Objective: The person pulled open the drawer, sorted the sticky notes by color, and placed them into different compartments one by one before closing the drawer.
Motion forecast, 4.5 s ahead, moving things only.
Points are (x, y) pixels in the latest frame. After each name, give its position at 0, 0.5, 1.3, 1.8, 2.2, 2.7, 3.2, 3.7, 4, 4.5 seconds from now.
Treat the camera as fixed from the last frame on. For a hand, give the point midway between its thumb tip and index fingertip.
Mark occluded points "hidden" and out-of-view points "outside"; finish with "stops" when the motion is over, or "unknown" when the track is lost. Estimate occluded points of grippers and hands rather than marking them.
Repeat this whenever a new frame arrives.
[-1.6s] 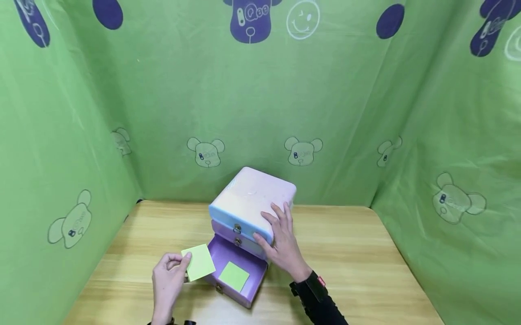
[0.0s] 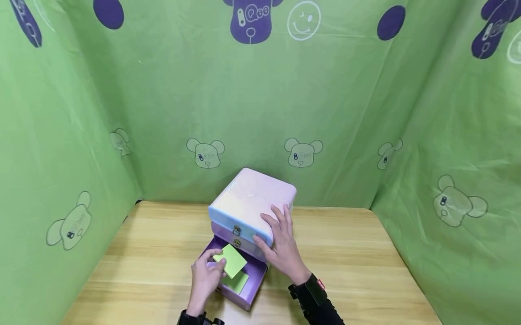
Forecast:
green sticky note pad: (230, 261) (237, 261) (240, 266) (240, 265) (240, 266) (242, 266) stops
left hand: (238, 255) (244, 257) (249, 260) (249, 262) (251, 268) (250, 265) (232, 259) (217, 269) (223, 277) (227, 275)

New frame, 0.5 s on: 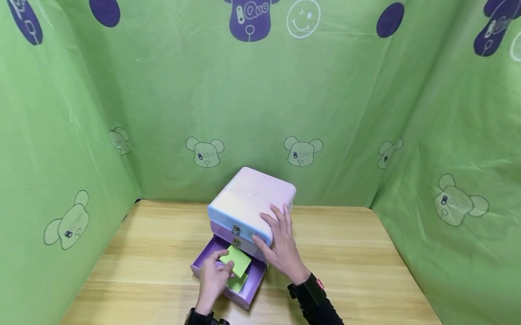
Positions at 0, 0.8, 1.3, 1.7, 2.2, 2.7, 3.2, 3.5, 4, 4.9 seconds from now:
left hand: (243, 256) (249, 259) (249, 262) (250, 268) (249, 264) (232, 258) (216, 269) (222, 276) (226, 275) (234, 262)

